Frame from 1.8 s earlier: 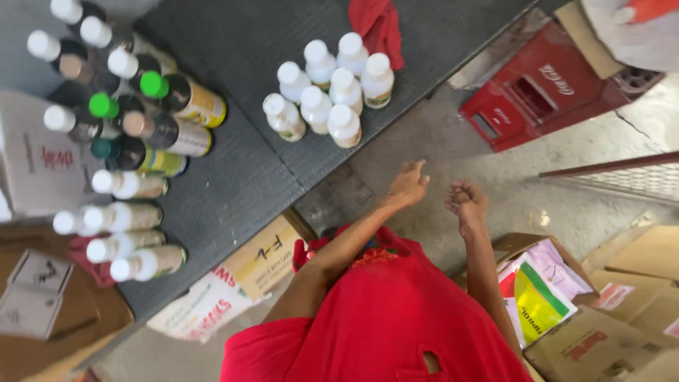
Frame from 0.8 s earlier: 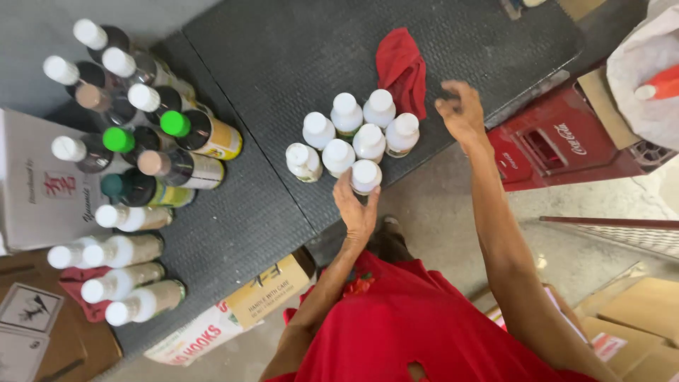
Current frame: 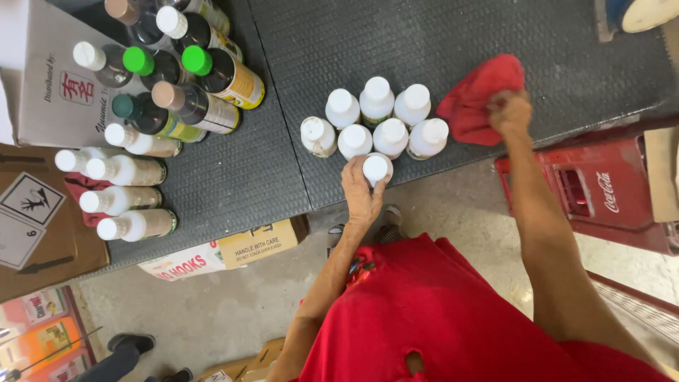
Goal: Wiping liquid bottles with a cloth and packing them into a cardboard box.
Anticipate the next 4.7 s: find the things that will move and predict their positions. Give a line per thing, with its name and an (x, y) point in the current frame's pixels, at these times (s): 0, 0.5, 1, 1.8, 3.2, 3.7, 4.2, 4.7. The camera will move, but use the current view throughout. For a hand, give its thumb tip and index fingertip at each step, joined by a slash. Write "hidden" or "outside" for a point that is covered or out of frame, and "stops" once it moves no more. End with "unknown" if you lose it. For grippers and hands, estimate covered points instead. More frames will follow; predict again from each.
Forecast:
red cloth: (481, 99) (456, 172) (414, 147) (417, 147) (402, 218) (404, 204) (394, 203) (438, 230)
white plastic bottle: (377, 171) (375, 164) (370, 164) (367, 169) (354, 220) (364, 198) (380, 209) (378, 262)
left hand: (386, 177)/(364, 156) (381, 173)/(369, 147) (376, 174)/(369, 148) (373, 173)/(368, 144) (370, 208)/(368, 181) (383, 223)/(364, 169) (387, 216)/(381, 179) (380, 273)/(406, 241)
right hand: (492, 105)/(495, 100) (458, 172)/(464, 166) (376, 163)/(374, 154) (370, 168)/(367, 160) (403, 187)/(387, 183) (417, 197)/(408, 184) (372, 202)/(418, 196) (390, 272)/(384, 188)

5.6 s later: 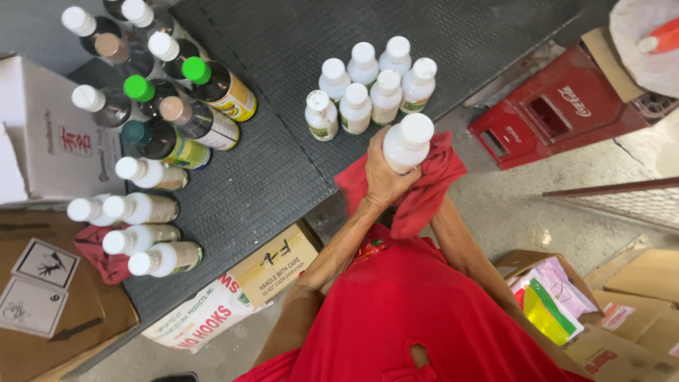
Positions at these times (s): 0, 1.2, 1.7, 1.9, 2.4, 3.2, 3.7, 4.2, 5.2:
red cloth: (419, 191) (407, 145) (413, 146) (418, 147) (362, 102) (365, 119) (414, 130) (419, 130) (423, 149)
white plastic bottle: (406, 145) (267, 138) (261, 116) stops
white plastic bottle: (355, 108) (355, 108) (346, 85) (347, 83) (332, 94) (338, 104) (351, 110) (395, 118) (402, 107)
left hand: (418, 165)/(387, 128) (304, 141)/(262, 135) (364, 97)/(333, 71) (358, 92)/(341, 71) (348, 115)/(340, 91) (345, 119)/(339, 91) (369, 131)/(341, 104) (405, 150)/(390, 117) (415, 136)/(382, 98)
right hand: (409, 152)/(407, 138) (429, 122)/(416, 117) (439, 124)/(432, 119) (427, 125)/(430, 115) (352, 106)/(356, 79) (358, 92)/(360, 75) (421, 112)/(426, 101) (410, 114)/(415, 79) (401, 126)/(407, 103)

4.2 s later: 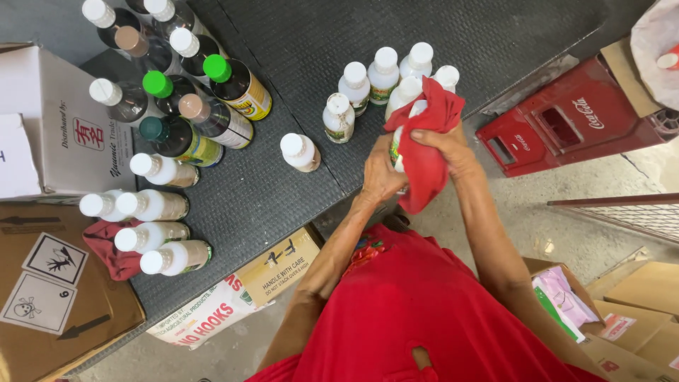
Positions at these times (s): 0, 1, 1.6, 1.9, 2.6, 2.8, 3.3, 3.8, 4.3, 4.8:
red cloth: (426, 143) (431, 162) (412, 152) (504, 27) (433, 55) stops
white plastic bottle: (300, 153) (300, 153) (300, 153) (300, 153) (300, 153) (246, 173) (279, 181) (400, 196) (476, 349) outside
white plastic bottle: (405, 138) (408, 132) (372, 128) (349, 132) (356, 153) (358, 149) (378, 155) (420, 204) (476, 370) outside
left hand: (414, 166)/(399, 134) (424, 153)/(391, 117) (395, 139)/(357, 117) (363, 141)/(329, 124) (329, 189)/(301, 184) (303, 172)/(260, 178) (291, 172)/(321, 171) (387, 208)/(390, 169) (455, 335)/(473, 300) outside
right hand: (419, 132)/(423, 97) (410, 143)/(415, 120) (412, 125)/(420, 112) outside (343, 166)/(355, 124) (340, 166)/(351, 131) (360, 156)/(376, 132) (410, 214)/(452, 199) outside outside

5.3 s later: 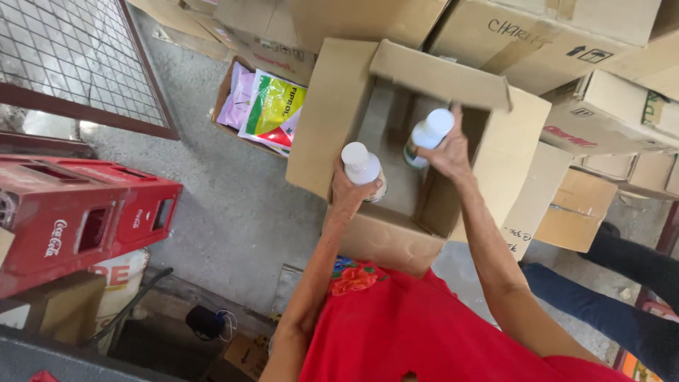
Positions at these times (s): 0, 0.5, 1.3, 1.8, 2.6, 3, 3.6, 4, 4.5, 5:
red cloth: (42, 378) (42, 378) (42, 378) (42, 378) (42, 378) (42, 378) (42, 378) (42, 378) outside outside
white plastic bottle: (364, 172) (399, 135) (386, 110) (378, 96) (378, 96) (378, 96) hidden hidden hidden hidden
white plastic bottle: (428, 138) hidden hidden (403, 105) (403, 105) (403, 105) hidden hidden hidden hidden
open cardboard box: (414, 154) (425, 147) (425, 147) (404, 144) (346, 196) (346, 196) (346, 196) hidden hidden hidden
left hand: (380, 181)/(348, 152) (420, 128)/(396, 100) (416, 104)/(410, 87) (367, 102)/(368, 89) (280, 276)/(252, 269) (223, 372)/outside outside outside outside outside
right hand: (416, 149)/(458, 104) (434, 100)/(453, 80) (434, 115)/(437, 102) (477, 66)/(483, 49) (285, 233)/(266, 218) (211, 363)/(182, 369) outside outside outside outside

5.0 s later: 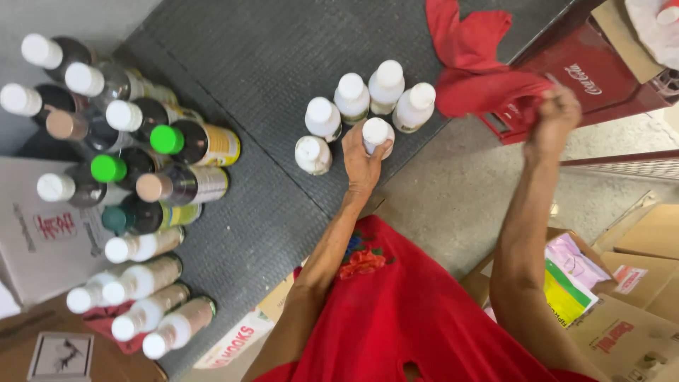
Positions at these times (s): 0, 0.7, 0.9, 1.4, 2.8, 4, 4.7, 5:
red cloth: (480, 69) (392, 177) (378, 172) (385, 182) (380, 184) (377, 174) (373, 177) (379, 174)
white plastic bottle: (377, 138) (361, 153) (359, 156) (358, 157) (357, 157) (355, 152) (354, 152) (358, 148)
left hand: (388, 142)/(365, 121) (368, 172)/(346, 154) (362, 176)/(349, 156) (362, 177)/(347, 158) (358, 178)/(346, 150) (360, 173)/(344, 148) (357, 172)/(343, 148) (363, 170)/(343, 147)
right hand: (544, 93)/(551, 93) (380, 153)/(382, 145) (355, 157)/(356, 150) (353, 160)/(354, 152) (347, 170)/(347, 165) (355, 148)/(356, 143) (353, 148)/(356, 145) (385, 158)/(383, 158)

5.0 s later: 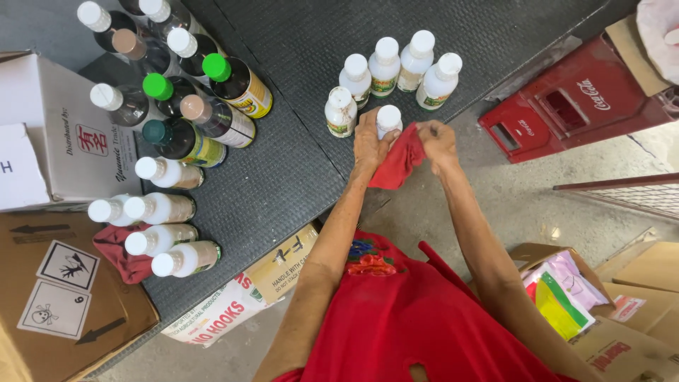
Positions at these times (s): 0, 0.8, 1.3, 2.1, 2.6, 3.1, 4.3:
red cloth: (399, 158) (409, 140) (404, 154) (403, 150) (415, 158) (424, 176) (489, 177)
white plastic bottle: (388, 122) (392, 118) (389, 122) (391, 121) (410, 131) (404, 149) (474, 206)
left hand: (396, 133)/(382, 107) (399, 133)/(384, 107) (402, 133)/(386, 105) (398, 132)/(386, 108) (408, 152)/(402, 111) (415, 164)/(399, 124) (487, 229)/(492, 181)
right hand: (418, 128)/(415, 128) (426, 116)/(420, 106) (397, 102)/(398, 94) (406, 107)/(409, 110) (427, 130)/(426, 124) (447, 164)/(445, 160) (501, 192)/(498, 161)

